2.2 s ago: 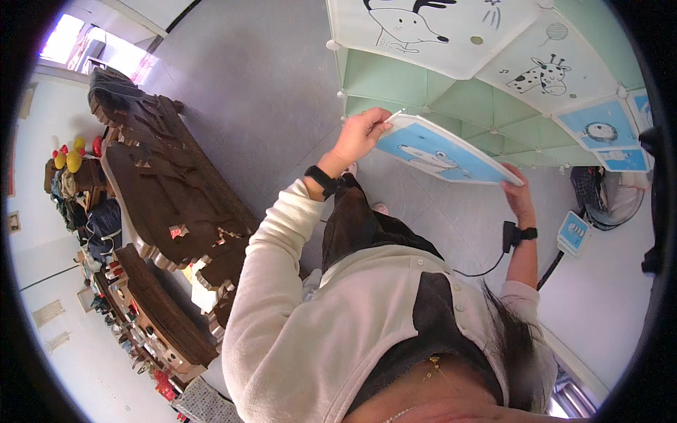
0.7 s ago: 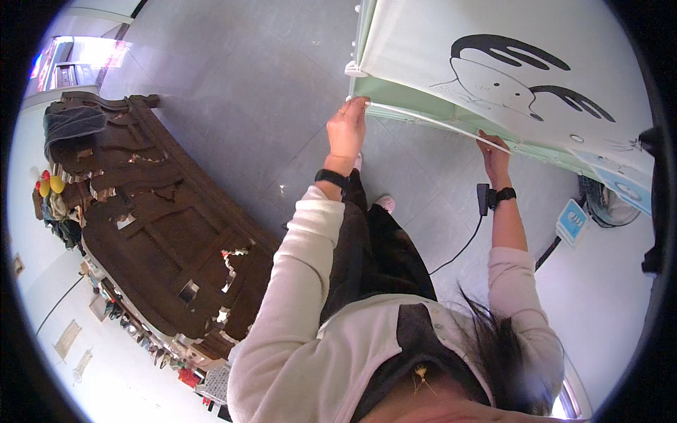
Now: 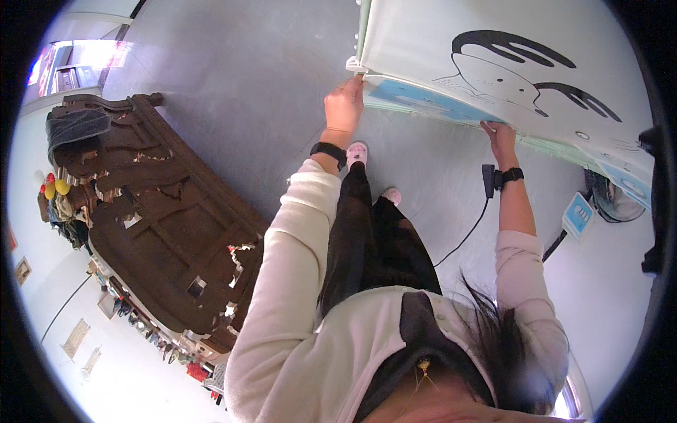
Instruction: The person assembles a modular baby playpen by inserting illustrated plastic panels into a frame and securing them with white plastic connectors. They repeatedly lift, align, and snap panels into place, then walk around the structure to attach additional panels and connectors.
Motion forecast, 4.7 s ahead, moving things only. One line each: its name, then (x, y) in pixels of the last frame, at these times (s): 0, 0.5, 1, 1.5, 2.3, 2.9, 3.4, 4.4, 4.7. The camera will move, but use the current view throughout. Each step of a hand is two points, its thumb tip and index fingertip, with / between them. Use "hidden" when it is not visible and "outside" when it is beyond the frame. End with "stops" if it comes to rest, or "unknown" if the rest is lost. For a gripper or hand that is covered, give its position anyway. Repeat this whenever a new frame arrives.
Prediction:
left hand: (365, 84)/(361, 80) (364, 82)/(360, 77) (344, 49)/(348, 39) (354, 27)/(364, 31) (341, 71)/(342, 79) (361, 68)/(367, 74) (254, 48)/(276, 41) unknown
right hand: (488, 127)/(489, 117) (489, 124)/(493, 113) (490, 122)/(492, 114) (486, 116)/(488, 108) (471, 124)/(472, 123) (474, 118)/(473, 122) (470, 151)/(466, 152) (460, 202)/(460, 190) (499, 216)/(498, 203)

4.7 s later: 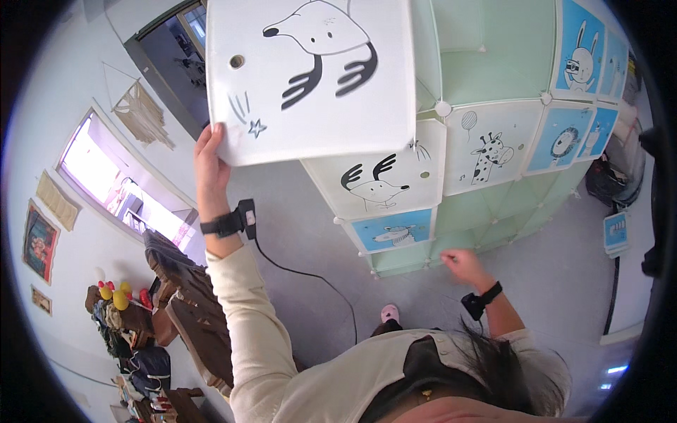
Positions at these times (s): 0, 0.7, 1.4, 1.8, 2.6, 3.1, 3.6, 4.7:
white deer panel: (312, 69) (431, 210) (486, 272) (497, 268) (473, 226) stops
left hand: (219, 125)/(227, 117) (398, 186)/(392, 183) (464, 232)/(464, 218) (479, 255)/(479, 252) (459, 273)/(456, 268) (457, 271)/(453, 266) (454, 271)/(451, 267) (451, 274)/(447, 270)
right hand: (445, 257)/(443, 252) (549, 217)/(560, 193) (545, 256)/(542, 251) (527, 258)/(525, 242) (489, 210)/(478, 204) (484, 203)/(476, 199) stops

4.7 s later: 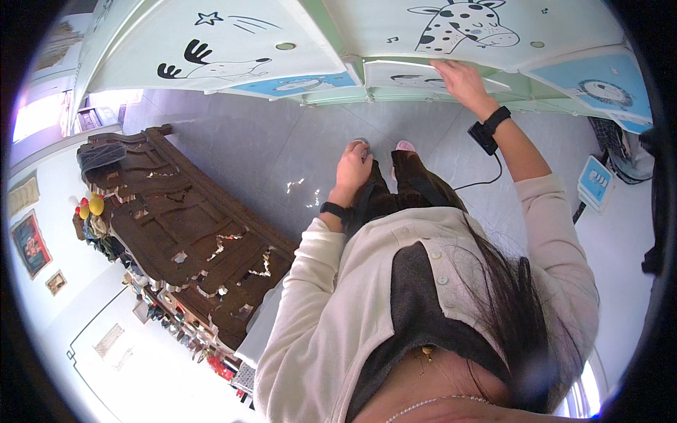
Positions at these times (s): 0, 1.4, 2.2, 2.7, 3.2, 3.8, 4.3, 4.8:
white deer panel: (425, 78) (417, 79) (413, 77) (405, 81) (403, 77) (401, 76) (407, 78) (429, 85)
left hand: (369, 156)/(366, 147) (363, 89)/(353, 78) (363, 78)/(327, 57) (357, 60)/(327, 51) (353, 59)/(323, 51) (360, 66)/(328, 48) (358, 74)/(327, 49) (358, 116)/(352, 106)
right hand: (442, 71)/(434, 62) (432, 72)/(422, 62) (425, 73)/(428, 68) (413, 73)/(421, 71) (415, 71)/(420, 67) (412, 74)/(414, 57) (408, 66)/(415, 61) (489, 100)/(490, 93)

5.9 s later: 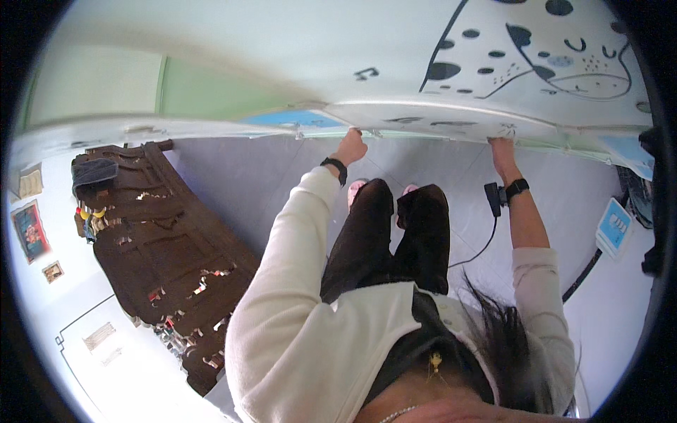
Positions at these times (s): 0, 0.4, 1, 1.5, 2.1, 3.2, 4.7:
white deer panel: (428, 121) (457, 113) (489, 90) (485, 84) (470, 93) (485, 68) (454, 144)
left hand: (359, 143)/(357, 133) (365, 133)/(368, 127) (354, 124)/(361, 113) (357, 119)/(370, 99) (347, 116)/(361, 100) (358, 147)/(351, 129) unknown
right hand: (487, 136)/(488, 128) (504, 142)/(503, 134) (536, 145)/(530, 129) (531, 139)/(537, 120) (521, 141)/(528, 124) (510, 142)/(511, 137) unknown

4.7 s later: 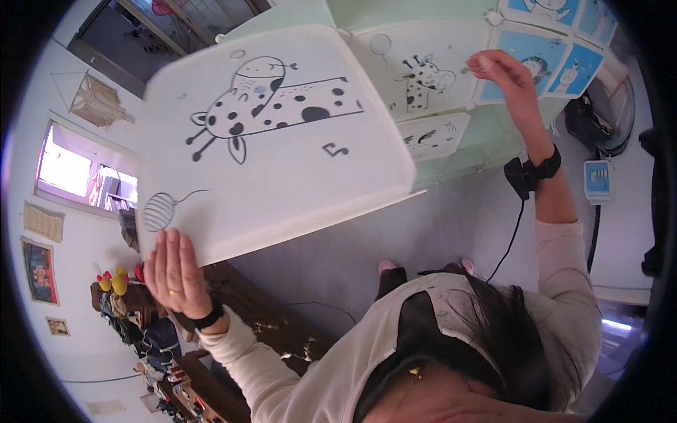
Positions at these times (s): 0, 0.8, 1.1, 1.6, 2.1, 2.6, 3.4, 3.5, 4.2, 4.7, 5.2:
white giraffe panel: (270, 137) (596, 190) (578, 163) (546, 154) (523, 145) (496, 131) stops
left hand: (184, 243)/(183, 236) (567, 175)/(574, 175) (545, 153)/(545, 136) (514, 151)/(511, 151) (493, 152)/(481, 151) (471, 133)/(468, 125) (467, 127)/(462, 118) (469, 128)/(464, 120) (472, 126)/(470, 120) (470, 123)/(465, 117) (461, 123)/(455, 119)
right hand: (483, 65)/(472, 59) (573, 164)/(571, 140) (578, 159)/(577, 153) (581, 160)/(578, 154) (544, 157)/(541, 150) (542, 128)/(542, 122) (528, 118)/(528, 112) (528, 118)/(527, 112) (528, 119)/(527, 112) (525, 118)/(525, 111) (520, 121)/(519, 115)

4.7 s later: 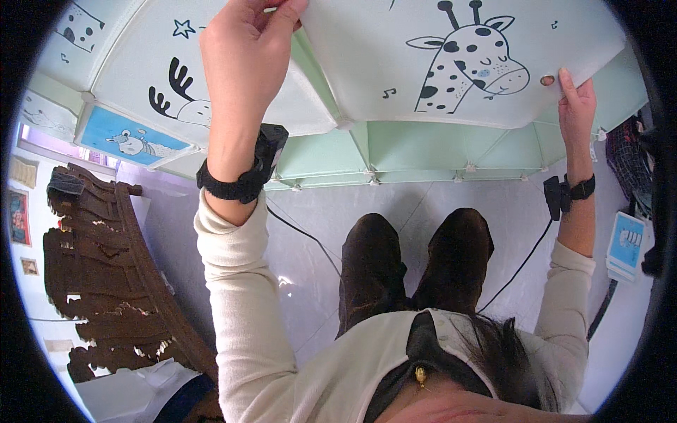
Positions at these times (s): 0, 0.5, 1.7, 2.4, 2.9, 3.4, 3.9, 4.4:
white giraffe panel: (457, 55) (447, 23) (442, 34) (441, 49) (456, 53) (452, 57) (424, 25) (430, 62)
left hand: outside (301, 14)/(291, 8) outside outside (326, 140)/(330, 131) (337, 118)/(345, 106) (303, 130)/(310, 122) (472, 331)/(463, 319)
right hand: (564, 69)/(563, 57) (551, 68)/(549, 57) (571, 61)/(552, 52) (575, 56)/(559, 49) (531, 106)/(528, 87) (527, 104)/(524, 85) (476, 104)/(476, 93) (541, 348)/(536, 348)

